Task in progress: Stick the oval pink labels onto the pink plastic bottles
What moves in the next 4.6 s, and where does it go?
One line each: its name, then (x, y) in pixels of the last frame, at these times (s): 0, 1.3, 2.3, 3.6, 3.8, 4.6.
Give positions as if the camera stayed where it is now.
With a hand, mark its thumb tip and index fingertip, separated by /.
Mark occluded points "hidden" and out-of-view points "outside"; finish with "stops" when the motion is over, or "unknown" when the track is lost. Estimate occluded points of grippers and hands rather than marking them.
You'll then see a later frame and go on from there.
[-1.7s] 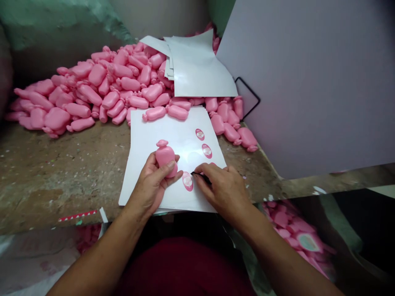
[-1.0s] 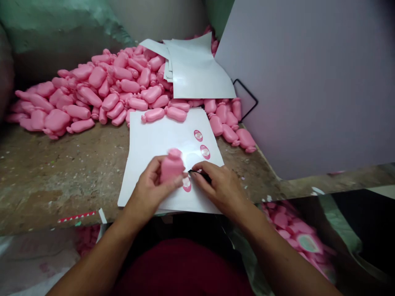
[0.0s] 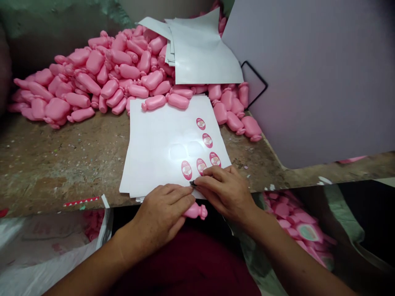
pink plastic bottle: (193, 211) (163, 185) (147, 181) (162, 180) stops
small black tool: (193, 183) (223, 156) (185, 175) (176, 175) stops
oval pink label: (186, 170) (197, 165) (170, 191) (170, 189) (168, 187) (168, 182)
left hand: (185, 211)/(196, 201) (169, 185)/(169, 168) (171, 185)/(158, 167) (142, 158)/(167, 159) (140, 159)/(167, 160) (145, 156)/(167, 157)
right hand: (202, 181)/(196, 184) (203, 157)/(204, 162) (189, 176)/(181, 185) (176, 180)/(177, 183) (173, 178)/(175, 180) (173, 173)/(176, 177)

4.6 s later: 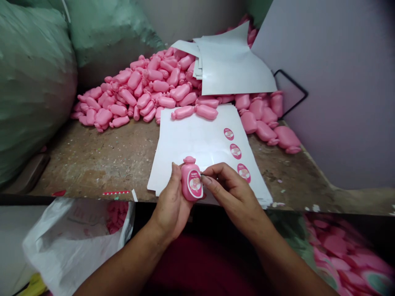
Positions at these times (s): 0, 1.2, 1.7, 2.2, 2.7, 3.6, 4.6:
small black tool: (204, 176) (207, 176) (207, 176) (216, 175) (227, 175) (223, 175) (233, 173)
oval pink label: (194, 184) (195, 184) (195, 184) (196, 184) (203, 185) (197, 184) (196, 185)
left hand: (176, 158)/(195, 161) (187, 166)/(196, 162) (186, 165)/(194, 160) (188, 167)/(196, 161) (186, 166)/(198, 161) (185, 166)/(197, 161) (200, 174)/(199, 164)
right hand: (201, 176)/(203, 180) (204, 178)/(204, 179) (205, 178)/(204, 179) (200, 182)/(201, 182) (203, 177)/(208, 184) (201, 175)/(201, 183) (206, 171)/(215, 164)

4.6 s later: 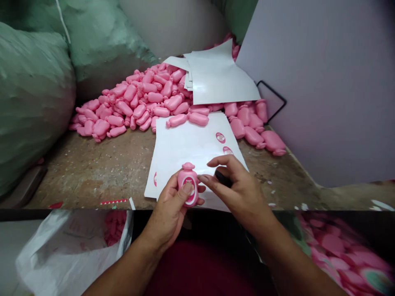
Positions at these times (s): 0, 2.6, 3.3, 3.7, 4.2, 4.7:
pink plastic bottle: (101, 127) hidden (195, 184) (215, 198) (214, 195) (212, 195)
small black tool: (223, 178) (257, 182) (219, 200) (230, 177) stops
right hand: (198, 177)/(206, 170) (253, 180)/(242, 175) (221, 200)/(207, 194) (228, 175)/(222, 173) (226, 177)/(223, 177) (224, 176)/(221, 178)

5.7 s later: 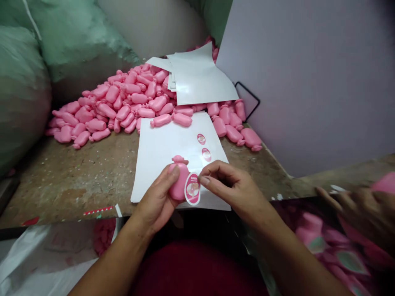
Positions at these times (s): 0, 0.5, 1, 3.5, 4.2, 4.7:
pink plastic bottle: (100, 135) (100, 135) (100, 135) (111, 168) (204, 186) (204, 186)
small black tool: hidden hidden hidden (230, 170) (221, 171) (219, 170)
oval pink label: (193, 189) (185, 193) (184, 191) hidden hidden hidden
left hand: (179, 164)/(184, 162) (163, 161)/(190, 167) (168, 164)/(189, 167) (123, 170)/(120, 163) (194, 190)/(209, 180) (195, 190)/(208, 180)
right hand: (199, 177)/(201, 181) (190, 181)/(193, 188) (189, 180)/(193, 187) (218, 169)/(215, 169) (215, 170)/(214, 171) (214, 169)/(213, 171)

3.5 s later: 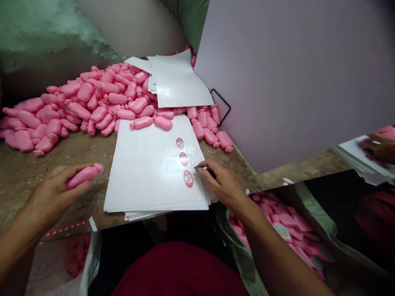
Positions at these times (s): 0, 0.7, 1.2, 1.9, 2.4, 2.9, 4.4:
pink plastic bottle: (83, 176) (186, 183) (186, 183) (185, 184) (168, 165) (173, 168) (158, 192)
small black tool: (208, 171) (200, 173) (198, 171) (200, 172) (199, 174) (203, 173) (202, 185)
oval pink label: (188, 178) (188, 178) (188, 178) (188, 178) (188, 178) (188, 178) (177, 191)
left hand: (98, 177)/(95, 170) (175, 193)/(189, 181) (176, 193)/(189, 182) (176, 193)/(190, 183) (178, 167)/(173, 162) (179, 171)/(176, 164) (176, 184)/(161, 175)
right hand: (197, 170)/(194, 170) (195, 171)/(194, 172) (194, 170)/(193, 172) (195, 171)/(194, 173) (191, 172)/(193, 174) (196, 172)/(195, 173) (183, 190)/(191, 186)

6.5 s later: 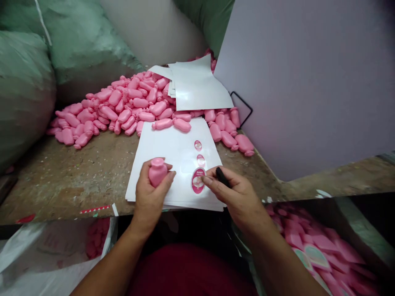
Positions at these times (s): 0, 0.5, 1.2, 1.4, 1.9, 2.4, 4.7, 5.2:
pink plastic bottle: (157, 173) (168, 180) (172, 186) (171, 187) (171, 187) (171, 187) hidden hidden
small black tool: (222, 178) (210, 178) (197, 182) (197, 181) (196, 181) (196, 181) hidden hidden
oval pink label: (198, 181) (189, 179) (177, 192) (177, 191) (176, 191) (176, 192) hidden hidden
left hand: (177, 171)/(164, 163) (187, 184)/(173, 169) (155, 161)/(179, 169) (154, 163)/(177, 169) (155, 164)/(177, 169) (158, 164)/(177, 169) (63, 128)/(57, 128) unknown
right hand: (200, 177)/(204, 185) (192, 178)/(198, 182) (179, 187)/(183, 191) stops

